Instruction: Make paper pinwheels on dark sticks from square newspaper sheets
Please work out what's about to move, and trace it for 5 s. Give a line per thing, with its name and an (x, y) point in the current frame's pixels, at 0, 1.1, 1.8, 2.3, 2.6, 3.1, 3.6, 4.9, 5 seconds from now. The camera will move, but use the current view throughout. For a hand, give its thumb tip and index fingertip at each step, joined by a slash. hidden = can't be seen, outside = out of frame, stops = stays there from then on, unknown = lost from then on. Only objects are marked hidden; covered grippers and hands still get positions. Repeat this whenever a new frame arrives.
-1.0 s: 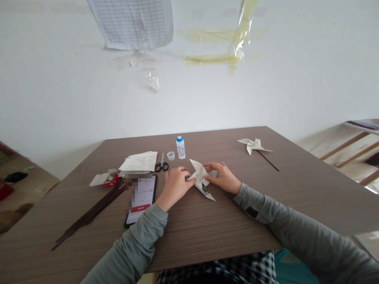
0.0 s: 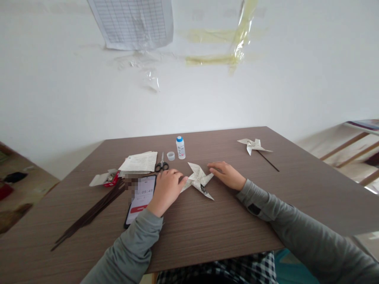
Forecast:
thin dark stick: hidden hidden hidden (132, 181) (153, 179) (169, 178) (182, 177) (179, 176) (179, 176)
left hand: (184, 178)/(183, 179) (125, 183)/(128, 187) (124, 187)/(127, 192) (125, 180)/(127, 186) (148, 180)/(150, 186) (177, 176)/(181, 181) (177, 179)/(179, 182) (174, 181)/(176, 181) (174, 180)/(176, 181)
right hand: (209, 170)/(205, 168) (214, 169)/(209, 170) (214, 168)/(209, 170) (213, 168)/(209, 170) (213, 168)/(209, 170) (212, 168)/(209, 170) (212, 168)/(209, 169) (202, 180)/(202, 178) (202, 179)/(203, 178)

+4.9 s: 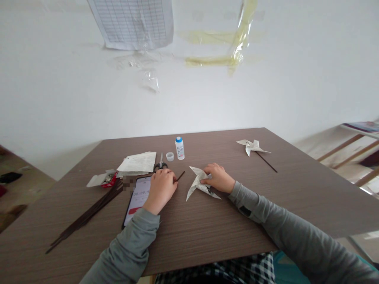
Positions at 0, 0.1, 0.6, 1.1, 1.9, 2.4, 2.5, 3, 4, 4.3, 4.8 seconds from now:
thin dark stick: (179, 177) (178, 178) (180, 178) (178, 178) (187, 174) (192, 175) (192, 175) (193, 175) (194, 176) (193, 177) (190, 182)
left hand: (174, 182)/(176, 182) (173, 182)/(176, 183) (174, 182)/(176, 184) (173, 181)/(177, 185) (181, 176)/(184, 178) (187, 177)/(192, 178) stops
right hand: (201, 181)/(202, 179) (202, 180)/(203, 179) (205, 177)/(203, 178) (209, 177)/(206, 179) (207, 174)/(204, 175) (208, 170)/(204, 171) (208, 170)/(205, 171) (209, 168)/(204, 172) (207, 170)/(204, 169) (205, 173)/(202, 172) (204, 175)/(206, 176)

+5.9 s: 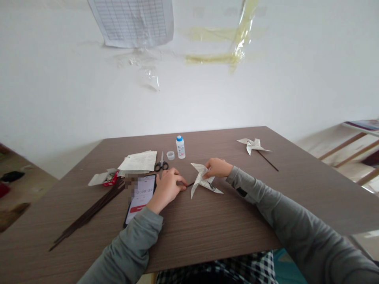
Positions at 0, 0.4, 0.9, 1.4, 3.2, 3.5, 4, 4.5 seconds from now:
folded newspaper pinwheel head: (203, 178) (203, 178) (202, 178) hidden (203, 176) (204, 175) (205, 175) (207, 169)

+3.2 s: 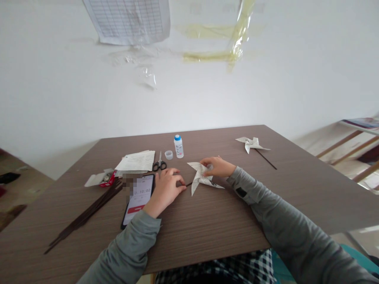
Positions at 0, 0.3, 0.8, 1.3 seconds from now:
folded newspaper pinwheel head: (201, 176) (202, 175) (204, 175) (206, 169)
right hand: (203, 175)/(198, 167) (207, 169)/(202, 164) (216, 161)/(212, 160) (217, 157)/(215, 156)

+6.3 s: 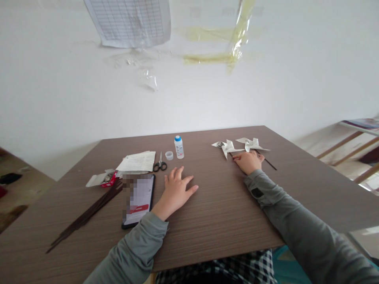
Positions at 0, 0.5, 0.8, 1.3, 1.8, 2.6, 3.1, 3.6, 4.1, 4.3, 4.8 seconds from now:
folded newspaper pinwheel head: (227, 148) (237, 145) (240, 145) stops
thin dark stick: (236, 162) (242, 158) (245, 156) (245, 155) (256, 159) stops
newspaper pinwheel on a dark stick: (253, 145) (254, 145) (258, 146) stops
left hand: (195, 186)/(193, 178) (194, 188)/(193, 178) (194, 188)/(192, 178) (194, 190)/(192, 178) (194, 190)/(192, 178) (194, 192)/(193, 178) (185, 181)/(186, 169) (146, 169)/(147, 167) (145, 172)/(147, 170) (143, 170)/(146, 172) (143, 169)/(145, 171)
right hand: (237, 158)/(232, 159) (246, 155)/(241, 157) (249, 155)/(244, 156) (251, 155)/(246, 156) (252, 155)/(247, 155) (205, 179)/(198, 170) stops

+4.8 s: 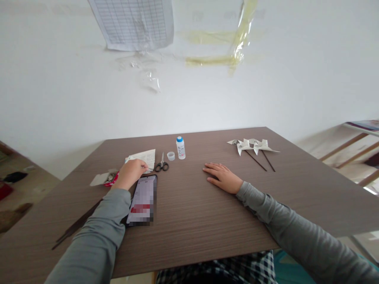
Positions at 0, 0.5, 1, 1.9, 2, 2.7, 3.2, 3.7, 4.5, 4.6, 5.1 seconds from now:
square newspaper sheet: (142, 159) (144, 159) (146, 158) (187, 182) (188, 182) (188, 182) (190, 184) (189, 184) (193, 182) (193, 183) (196, 184)
left hand: (146, 168)/(148, 171) (147, 167)/(148, 169) (147, 164)/(150, 167) (187, 199)/(189, 203) (192, 200)/(191, 203) (187, 190)/(186, 179) (187, 191)/(178, 178) (187, 192)/(186, 178) (182, 187)/(175, 175) (181, 187)/(178, 177) (183, 189)/(186, 181)
right hand: (206, 179)/(200, 171) (206, 179)/(201, 170) (206, 179)/(201, 170) (208, 178)/(202, 170) (208, 177)/(203, 169) (199, 189)/(191, 186) (204, 179)/(206, 187) (198, 190)/(188, 180) (203, 191)/(198, 176) (204, 191)/(201, 180) (210, 186)/(203, 186)

